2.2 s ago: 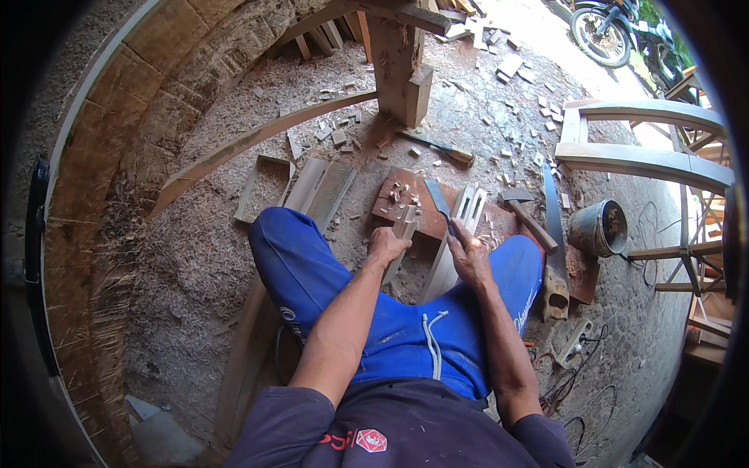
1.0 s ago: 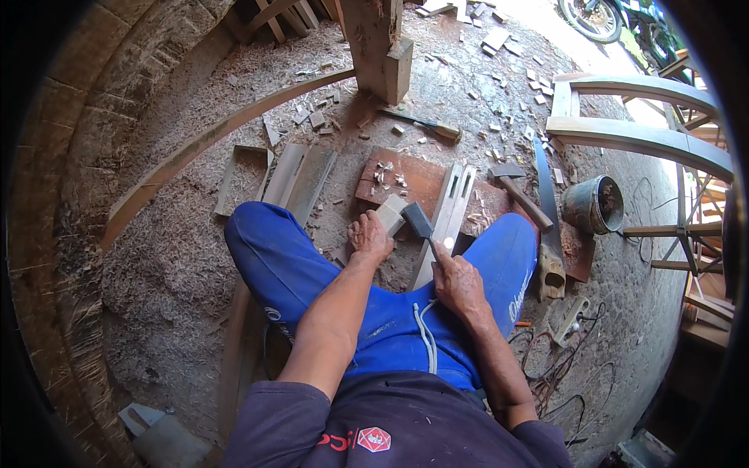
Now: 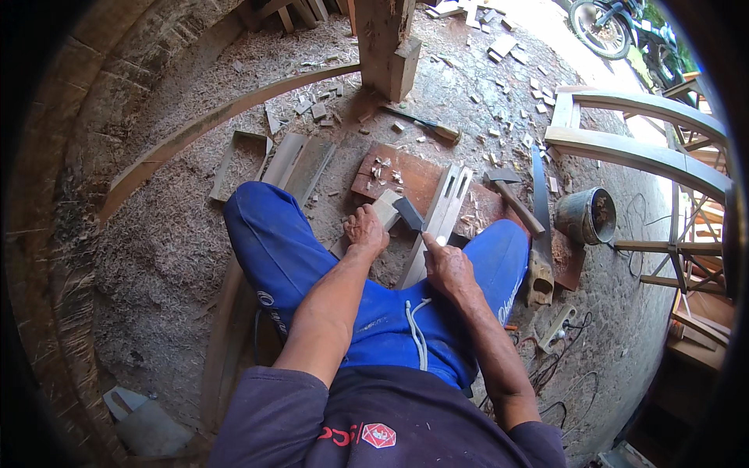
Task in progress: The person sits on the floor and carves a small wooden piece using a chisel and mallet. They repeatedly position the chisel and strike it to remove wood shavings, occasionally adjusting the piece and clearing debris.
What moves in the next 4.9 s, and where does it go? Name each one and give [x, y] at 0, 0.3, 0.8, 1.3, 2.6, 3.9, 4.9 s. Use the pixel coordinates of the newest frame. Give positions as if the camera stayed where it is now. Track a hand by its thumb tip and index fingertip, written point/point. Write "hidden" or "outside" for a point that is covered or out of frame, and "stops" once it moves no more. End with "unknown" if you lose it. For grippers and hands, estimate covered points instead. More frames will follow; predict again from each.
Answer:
purple-handled chisel: [423, 232] [421, 224] [418, 223] [410, 214] [395, 163] stops
short wooden piece with tenons: [371, 222] [372, 215] [371, 223] [371, 218] [412, 226] [427, 143] [399, 137]
left hand: [381, 233]/[367, 211] [378, 229]/[364, 207] [377, 231]/[365, 209] [378, 231]/[365, 209] [419, 182]/[444, 195] [412, 119]/[408, 107] [364, 110]/[372, 108]
right hand: [429, 255]/[425, 236] [426, 247]/[423, 229] [425, 237]/[419, 221] [420, 228]/[416, 209] [463, 174]/[453, 173] [476, 205]/[485, 192] [484, 206]/[492, 196]

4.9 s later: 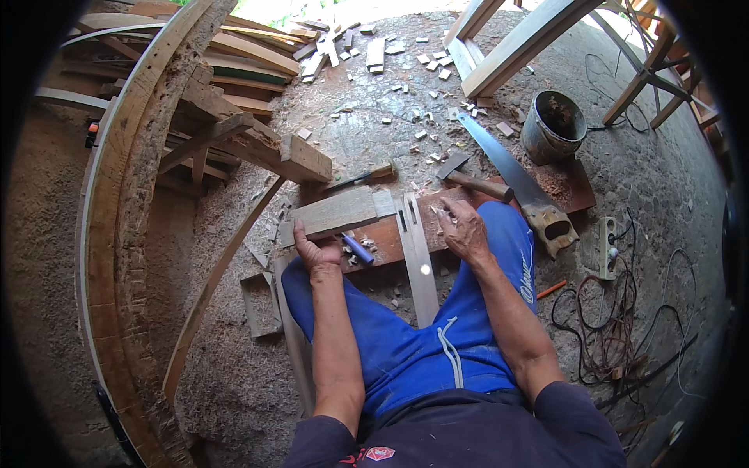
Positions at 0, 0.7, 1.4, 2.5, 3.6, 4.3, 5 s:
short wooden piece with tenons: [337, 215] [397, 234] [407, 207] [397, 212] [402, 209] [384, 227] [384, 226]
hand saw with wooden handle: [522, 185] [515, 177] [515, 199] [441, 250] [443, 229] [479, 238] [478, 228]
left hand: [295, 220]/[304, 210] [412, 241]/[396, 243] [413, 184]/[409, 188] [408, 186]/[404, 184] [416, 188]/[416, 185] [414, 206]/[410, 203] [414, 205]/[410, 204]
right hand: [439, 213]/[442, 198] [537, 241]/[545, 211] [521, 294]/[549, 250] [501, 331]/[494, 309] [473, 276]/[471, 245] [517, 313]/[524, 272] [515, 300]/[522, 255]

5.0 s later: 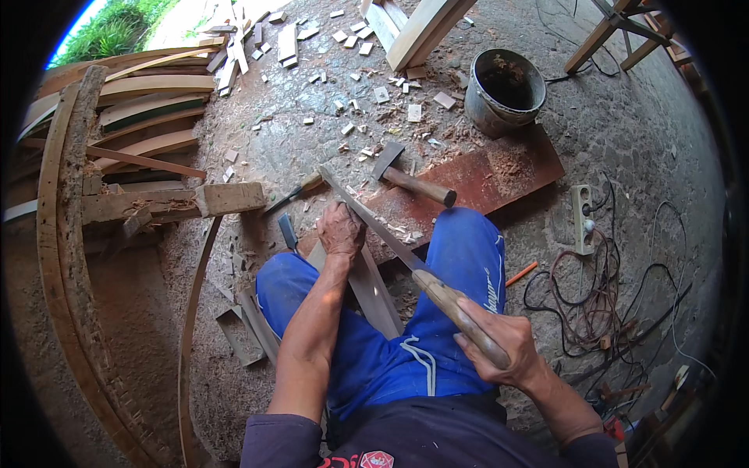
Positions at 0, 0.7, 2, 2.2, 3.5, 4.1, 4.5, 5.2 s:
hand saw with wooden handle: [411, 262] [379, 238] [398, 257] [391, 242] [394, 244] [371, 230] [385, 246] [403, 266]
left hand: [356, 212]/[352, 211] [353, 207]/[350, 201] [362, 209]/[358, 212] [361, 205]/[357, 207] [356, 200]/[354, 208] [348, 199]/[347, 204] [351, 194]/[347, 200] [355, 193]/[355, 201]
right hand: [460, 339]/[461, 298] [414, 303]/[411, 259] [433, 334]/[437, 289] [421, 316]/[423, 274] [424, 316]/[427, 274] [397, 286]/[398, 244] [423, 314]/[424, 271] [457, 329]/[457, 288]

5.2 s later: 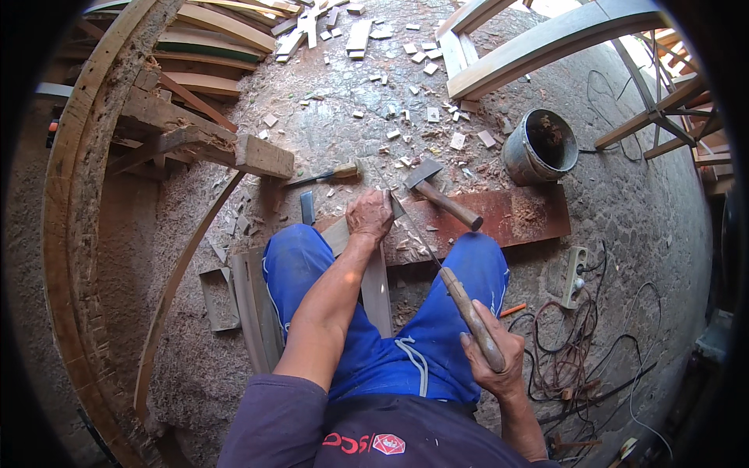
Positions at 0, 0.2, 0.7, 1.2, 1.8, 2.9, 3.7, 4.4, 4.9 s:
short wooden piece with tenons: [358, 225] [362, 226] [366, 210] [345, 269] [367, 267] [310, 223] [327, 229] [340, 209] [344, 233]
hand saw with wooden handle: [441, 267] [425, 239] [476, 182] [482, 193] [488, 201] stops
hatchet with wooden handle: [439, 197] [439, 197] [439, 197] [439, 197] [439, 197] [433, 200] [421, 165] [365, 192] [360, 223]
left hand: [388, 197]/[383, 204] [393, 197]/[389, 205] [379, 185]/[376, 194] [276, 200]/[324, 227] [308, 230]/[325, 227] [327, 228]/[312, 206] [342, 231]/[335, 223] [360, 222]/[342, 198] [369, 221]/[361, 208]
right hand: [465, 338]/[477, 301] [437, 290]/[447, 253] [494, 229]/[496, 207] [504, 256]/[505, 232] [405, 274]/[403, 263] [413, 200]/[426, 185] [425, 227]/[431, 202] [346, 269]/[349, 200] [373, 258]/[364, 231]

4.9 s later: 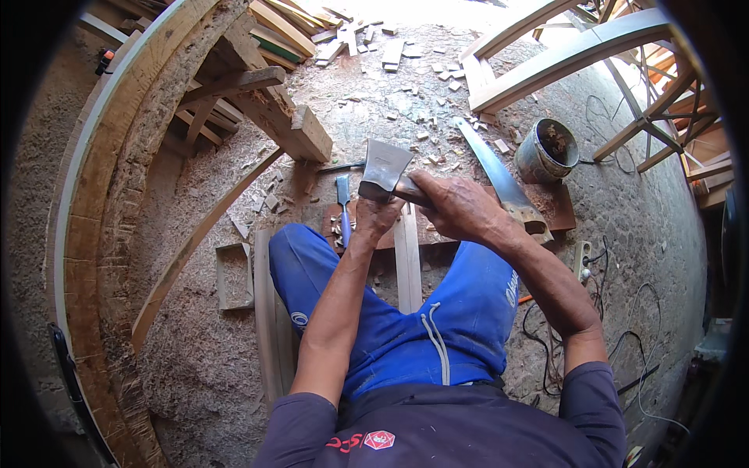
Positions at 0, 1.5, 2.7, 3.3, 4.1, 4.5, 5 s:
short wooden piece with tenons: [383, 205] [400, 200] hidden hidden [389, 187] [392, 192] [396, 202]
hatchet with wooden handle: [406, 186] [420, 176] [418, 185] [412, 186] [418, 122] [409, 154] [415, 177]
left hand: [407, 194]/[400, 183] [427, 201]/[416, 166] [413, 202]/[406, 185] [401, 197]/[397, 186] [408, 197]/[397, 178] [407, 205]/[396, 175] [412, 207]/[405, 193]
right hand: [424, 207]/[418, 182] [452, 195]/[443, 182] [438, 200]/[434, 179] [441, 204]/[433, 185] [428, 161]/[427, 134] [435, 182]/[429, 162] [439, 198]/[433, 179]

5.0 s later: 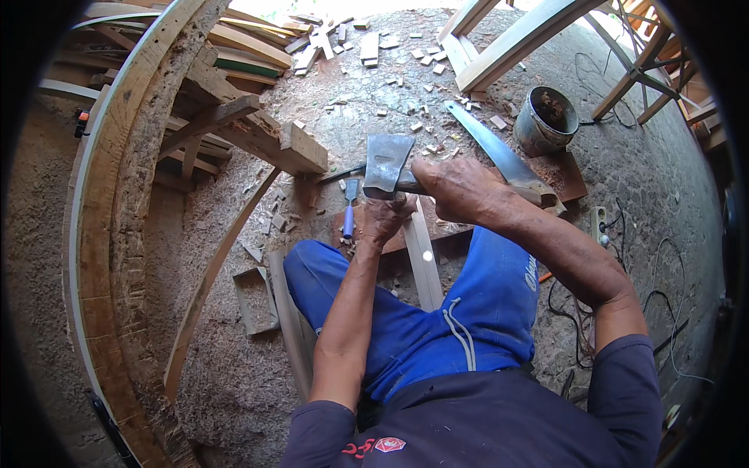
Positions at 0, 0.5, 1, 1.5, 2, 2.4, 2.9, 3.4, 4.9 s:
short wooden piece with tenons: [398, 202] [401, 216] [406, 235] [424, 251] [419, 265] [391, 264] [412, 260] [415, 260] [392, 255]
hatchet with wooden handle: [410, 179] [429, 156] [408, 163] [437, 158] stops
long mortised wooden rail: [418, 254] [414, 250] [417, 255] [424, 265] [420, 272] [401, 269] [412, 276] [415, 273] [400, 268]
left hand: [415, 204]/[405, 191] [433, 247]/[400, 240] [437, 252]/[417, 244] [444, 269]/[420, 260] [444, 271]/[417, 258] [418, 250]/[406, 263] [422, 272]/[405, 265] [425, 271]/[408, 267] [415, 254]/[406, 258]
right hand: [439, 194]/[430, 175] [441, 181]/[434, 161] [432, 177]/[423, 171] [440, 177]/[444, 163] [434, 195]/[432, 189] [433, 196]/[435, 193] stops

